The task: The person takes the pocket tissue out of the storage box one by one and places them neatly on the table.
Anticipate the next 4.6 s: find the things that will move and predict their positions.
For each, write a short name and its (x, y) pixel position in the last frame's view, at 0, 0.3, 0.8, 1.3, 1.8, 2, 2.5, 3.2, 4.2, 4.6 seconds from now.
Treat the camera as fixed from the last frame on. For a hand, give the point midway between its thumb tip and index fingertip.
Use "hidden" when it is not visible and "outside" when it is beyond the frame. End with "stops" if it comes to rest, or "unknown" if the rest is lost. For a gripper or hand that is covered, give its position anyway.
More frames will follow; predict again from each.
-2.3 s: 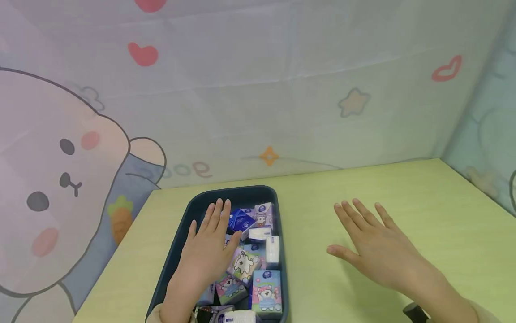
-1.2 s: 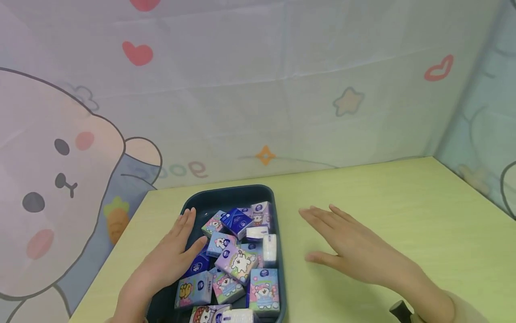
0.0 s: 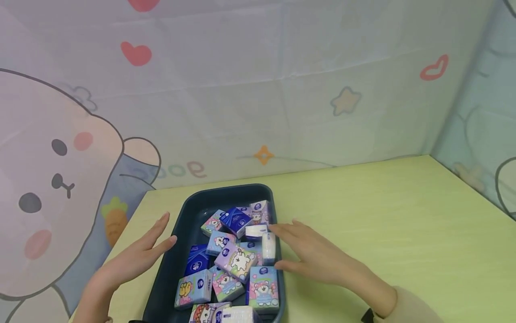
light blue cartoon tissue pack: (268, 247) (268, 247) (268, 247) (268, 247) (268, 247) (269, 247) (268, 245) (288, 212) (310, 205) (299, 203)
right hand: (270, 240) (269, 239) (266, 238) (265, 238) (265, 240) (264, 239) (265, 238) (286, 198) (302, 193) (291, 195)

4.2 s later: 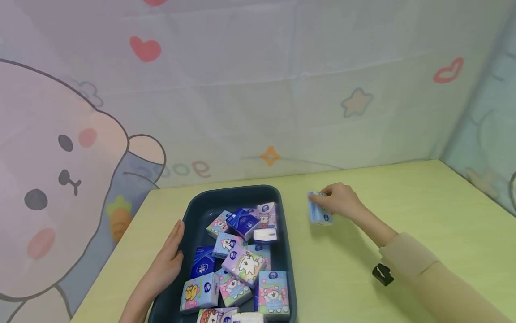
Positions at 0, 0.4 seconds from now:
light blue cartoon tissue pack: (319, 208) (308, 206)
right hand: (310, 195) (299, 197)

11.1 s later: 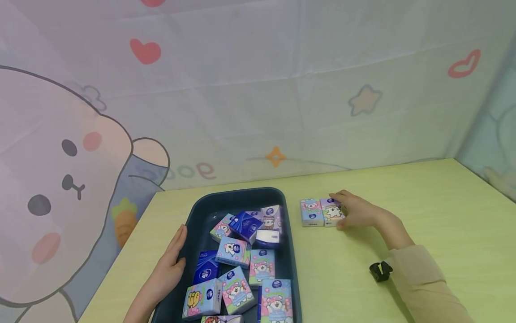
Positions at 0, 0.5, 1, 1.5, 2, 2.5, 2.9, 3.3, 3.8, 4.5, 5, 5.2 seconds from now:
blue tissue pack with pink bear: (277, 302) (277, 302) (277, 302) (277, 302) (277, 302) (277, 302) (277, 302) (274, 305) (273, 305) (273, 300) (285, 279) (296, 260)
right hand: (326, 207) (323, 201) (309, 212) (297, 235) (271, 274) (267, 300) (268, 298) (268, 297) (266, 299) (266, 293) (281, 269) (292, 252)

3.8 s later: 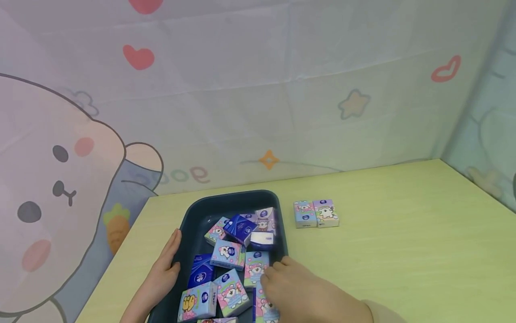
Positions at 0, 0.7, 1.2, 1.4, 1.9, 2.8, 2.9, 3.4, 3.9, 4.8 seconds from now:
blue tissue pack with pink bear: (268, 304) (268, 299) (280, 278) (290, 260) (307, 234) (328, 215) (329, 214) (343, 209) (346, 207) (346, 211)
right hand: (261, 298) (262, 292) (276, 268) (286, 252) (302, 228) (322, 210) (323, 210) (333, 206) stops

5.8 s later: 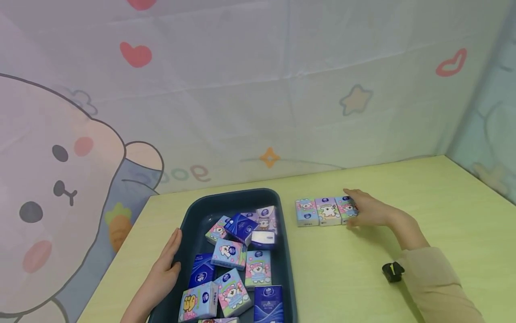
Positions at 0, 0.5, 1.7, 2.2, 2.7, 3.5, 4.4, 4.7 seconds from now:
right hand: (336, 204) (335, 202) (303, 206) (280, 224) (260, 254) (257, 261) stops

